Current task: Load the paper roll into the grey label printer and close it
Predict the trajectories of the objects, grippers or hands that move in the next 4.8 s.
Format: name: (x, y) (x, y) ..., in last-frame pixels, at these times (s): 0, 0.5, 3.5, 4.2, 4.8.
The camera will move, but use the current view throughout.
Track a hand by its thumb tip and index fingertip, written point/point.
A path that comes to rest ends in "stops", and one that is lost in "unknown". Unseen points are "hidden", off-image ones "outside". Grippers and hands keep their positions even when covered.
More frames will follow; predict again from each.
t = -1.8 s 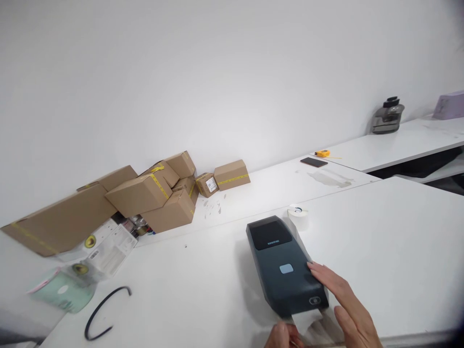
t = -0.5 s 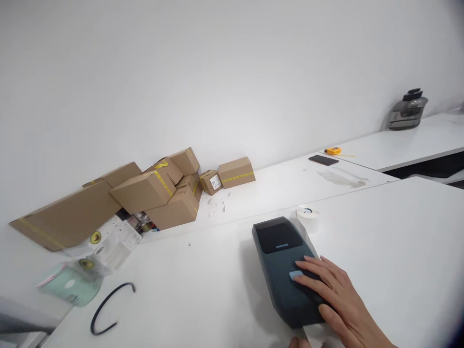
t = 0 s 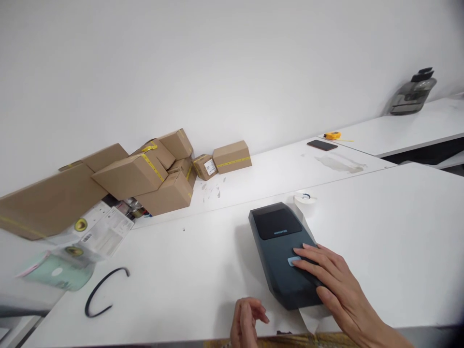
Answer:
large white paper roll: (305, 203) (305, 203) (305, 203) (312, 204) (281, 242)
right hand: (315, 288)/(295, 265) (310, 281)/(293, 265) (345, 218)/(333, 202) (315, 204)/(293, 193) (284, 264)/(264, 241)

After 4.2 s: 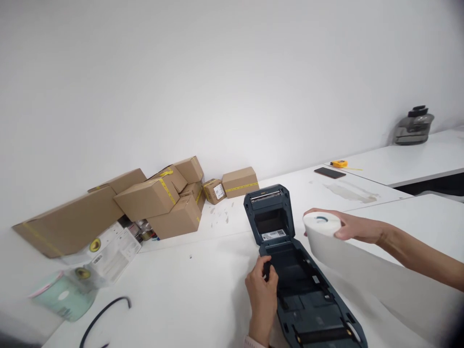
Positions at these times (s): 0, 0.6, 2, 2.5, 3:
grey label printer: (301, 285) (296, 288) (308, 291) (314, 294) (307, 296)
large white paper roll: (323, 235) (294, 276) (293, 271) stops
left hand: (269, 266)/(273, 259) (269, 266)/(271, 257) outside unknown
right hand: (325, 235)/(302, 222) (299, 303)/(276, 275) (273, 177)/(263, 189) (339, 303)/(314, 281) outside/(328, 314)

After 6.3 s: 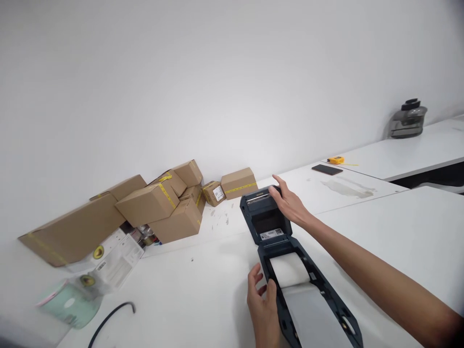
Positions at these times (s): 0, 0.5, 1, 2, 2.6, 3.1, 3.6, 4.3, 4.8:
large white paper roll: (289, 269) (288, 269) (287, 272) (314, 231) (314, 235) stops
small white paper roll with black core: (356, 260) (356, 260) (356, 260) (356, 260) (320, 264) (289, 268) (292, 275) (292, 270) (293, 280)
left hand: (269, 278)/(260, 266) (276, 281)/(263, 260) (277, 284)/(262, 253) (279, 283)/(262, 252) (279, 283)/(261, 252) (277, 286)/(261, 253) (280, 285)/(262, 254) (281, 280)/(259, 254) (307, 314)/(314, 317)
right hand: (270, 187)/(273, 176) (289, 252)/(278, 242) (298, 290)/(272, 265) (319, 236)/(303, 220) unknown

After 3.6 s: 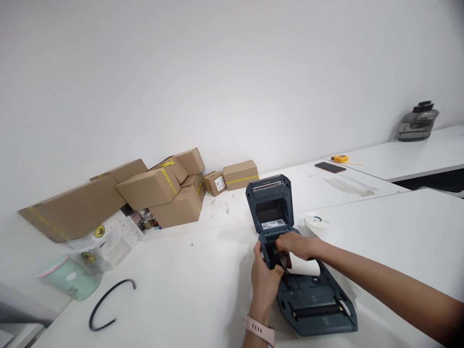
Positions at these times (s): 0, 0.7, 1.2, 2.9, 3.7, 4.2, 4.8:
grey label printer: (300, 271) (300, 271) (299, 269) (300, 276) (304, 279) (303, 277) (304, 276)
left hand: (280, 270)/(263, 241) (281, 265)/(260, 240) (305, 296)/(313, 299) unknown
right hand: (287, 257)/(284, 260) (280, 258)/(276, 251) (289, 272)/(286, 263) (341, 329)/(316, 301) (371, 344)/(337, 294) (344, 317)/(321, 289) (342, 305)/(327, 268)

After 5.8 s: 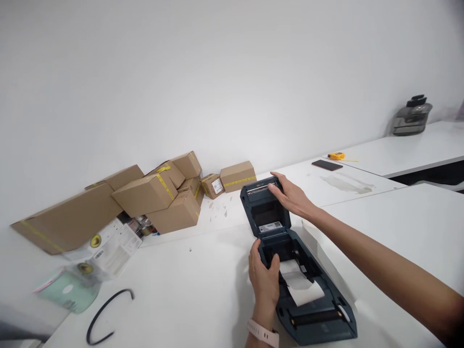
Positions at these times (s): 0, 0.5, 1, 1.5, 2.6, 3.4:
large white paper roll: (312, 228) (312, 228) (312, 228) (312, 228) hidden (286, 265)
small white paper roll with black core: (289, 268) (290, 271) (294, 274) (362, 249) hidden (351, 249)
left hand: (273, 255)/(259, 240) (272, 256)/(259, 241) (264, 255)/(255, 240) (265, 255)/(257, 241) (265, 255)/(269, 248) (263, 255)/(256, 241)
right hand: (270, 183)/(269, 172) (291, 265)/(288, 268) (290, 274)/(277, 267) (363, 251)/(352, 244) unknown

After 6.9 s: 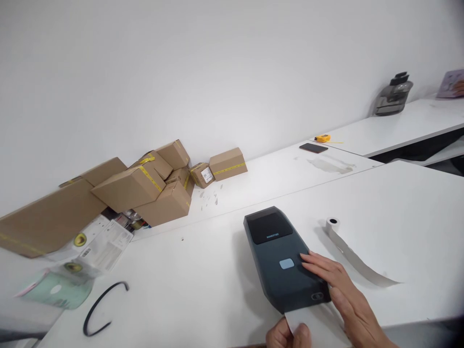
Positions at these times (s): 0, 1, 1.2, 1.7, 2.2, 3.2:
grey label printer: (285, 261) (286, 262) (286, 261) (283, 254) (279, 251) (280, 251)
right hand: (328, 288)/(304, 267) (346, 275)/(322, 245) (338, 284)/(316, 253) (303, 225)/(284, 201) (256, 166)/(257, 156) (281, 256)/(258, 237)

